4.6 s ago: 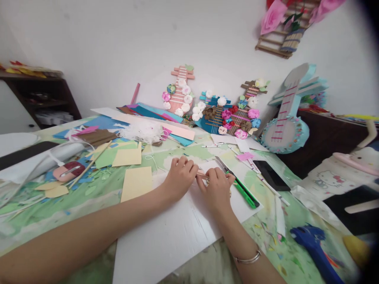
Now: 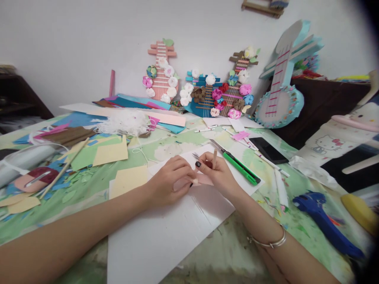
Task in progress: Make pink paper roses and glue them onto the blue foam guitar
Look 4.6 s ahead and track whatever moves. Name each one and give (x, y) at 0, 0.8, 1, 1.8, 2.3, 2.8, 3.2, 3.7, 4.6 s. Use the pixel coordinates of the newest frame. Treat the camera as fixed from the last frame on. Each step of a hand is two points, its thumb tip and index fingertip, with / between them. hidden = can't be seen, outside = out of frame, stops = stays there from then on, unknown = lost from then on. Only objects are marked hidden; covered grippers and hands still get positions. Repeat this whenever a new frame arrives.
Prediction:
pale pink paper petals: (198, 178) (199, 182) (198, 180) (193, 179) (192, 181) (190, 179) stops
thin wooden stick: (214, 161) (212, 163) (208, 166) (212, 159) (212, 157) (209, 158) (211, 159) (219, 155) (201, 161)
left hand: (189, 181)/(197, 181) (187, 179)/(195, 180) (187, 180)/(194, 182) (186, 163)/(188, 161) (193, 172)/(190, 170) (191, 170)/(187, 170) (192, 171)/(188, 169) (195, 182)/(190, 170) (194, 173)/(192, 171)
right hand: (196, 162)/(202, 169) (194, 169)/(199, 171) (193, 169)/(198, 171) (194, 167)/(197, 170) (193, 169)/(195, 170) (191, 172)/(195, 171) stops

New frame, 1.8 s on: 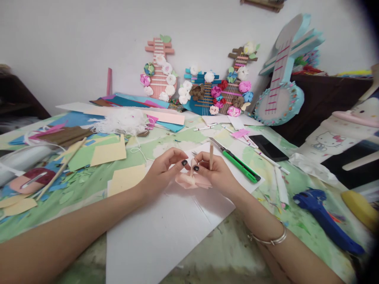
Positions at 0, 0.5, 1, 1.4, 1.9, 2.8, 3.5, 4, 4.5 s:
pale pink paper petals: (192, 178) (192, 180) (189, 178) (190, 177) (190, 177) (189, 179) (187, 182) (187, 183) (182, 181)
thin wooden stick: (211, 157) (212, 156) (208, 157) (210, 157) (218, 153) (200, 159) (187, 163) stops
left hand: (185, 162)/(187, 160) (192, 171)/(189, 169) (190, 169)/(186, 169) (191, 169)/(187, 167) (195, 181)/(189, 168) (194, 171)/(191, 170) (192, 169)/(190, 169) (188, 167)/(192, 166) (184, 162)/(184, 174)
right hand: (193, 166)/(196, 168) (192, 167)/(195, 169) (190, 171)/(194, 169) (192, 171)/(198, 172) (193, 174)/(200, 175) (193, 173)/(198, 175) (198, 163)/(197, 165) (198, 164)/(199, 168) (195, 165)/(203, 170)

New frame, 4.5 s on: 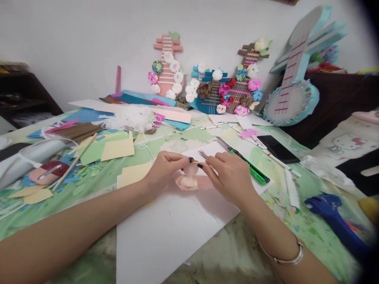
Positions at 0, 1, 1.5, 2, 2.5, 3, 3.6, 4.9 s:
left hand: (193, 161)/(192, 172) (195, 165)/(197, 160) (196, 163)/(195, 159) (192, 156)/(193, 163) (194, 158)/(196, 162) (195, 161)/(196, 162) (193, 161)/(195, 159) (192, 158)/(193, 159)
right hand: (204, 164)/(211, 170) (207, 160)/(210, 165) (207, 159)/(209, 164) (205, 161)/(209, 169) (206, 161)/(209, 171) (206, 163)/(207, 170) (208, 162)/(207, 167) (206, 165)/(202, 163)

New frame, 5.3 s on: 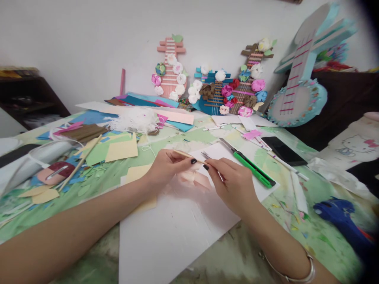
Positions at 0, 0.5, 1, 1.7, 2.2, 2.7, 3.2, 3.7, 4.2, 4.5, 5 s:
pale pink paper petals: (192, 175) (193, 175) (193, 176) (195, 178) (195, 177) (198, 174) (196, 173) (197, 170) (202, 162) stops
thin wooden stick: (198, 161) (198, 161) (197, 162) (197, 165) (198, 168) (198, 169) (199, 170) (199, 169) (202, 166) stops
left hand: (195, 161)/(196, 160) (196, 162)/(196, 161) (200, 166)/(202, 167) (201, 169)/(201, 166) (199, 169)/(202, 167) (195, 172)/(200, 164) (193, 165)/(200, 168) (196, 168)/(199, 166) (193, 163)/(197, 165) stops
right hand: (212, 167)/(206, 166) (212, 167)/(206, 167) (207, 167)/(210, 174) (206, 170)/(215, 178) (207, 169)/(215, 177) (207, 170)/(217, 177) (205, 169)/(214, 177) (205, 168)/(212, 174) (206, 166)/(215, 172) (205, 166)/(215, 175) (205, 166)/(214, 176)

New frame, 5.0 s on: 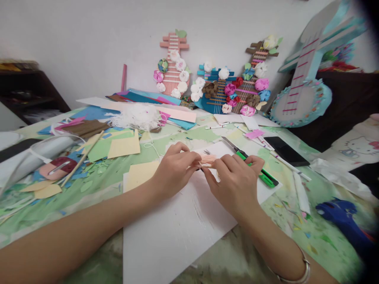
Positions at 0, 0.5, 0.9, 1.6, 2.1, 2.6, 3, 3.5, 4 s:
pale pink paper petals: (206, 160) (206, 160) (206, 160) (199, 164) (199, 173) (202, 177) stops
left hand: (197, 162)/(200, 163) (196, 160)/(197, 164) (198, 162)/(199, 163) (200, 164)/(200, 163) (205, 178)/(202, 169) (201, 178)/(200, 170) (203, 173)/(202, 167) (202, 170)/(202, 164) (195, 167)/(201, 163)
right hand: (210, 165)/(218, 174) (211, 165)/(219, 174) (213, 164)/(219, 172) (212, 166)/(203, 166) (219, 169)/(208, 169) (216, 171)/(208, 173) (216, 170)/(209, 171) (216, 168)/(207, 168) (215, 167)/(209, 166)

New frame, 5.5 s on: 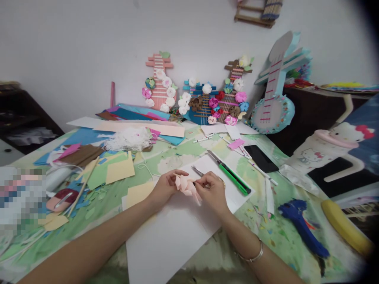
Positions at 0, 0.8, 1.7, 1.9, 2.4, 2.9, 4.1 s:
thin wooden stick: (194, 181) (194, 181) (193, 182) (191, 182) (189, 181) (185, 182) (185, 184)
left hand: (189, 189)/(187, 176) (186, 189)/(186, 177) (183, 190)/(185, 178) (183, 189)/(185, 178) (182, 189)/(186, 179) (172, 182)/(182, 179) (181, 192)/(186, 181)

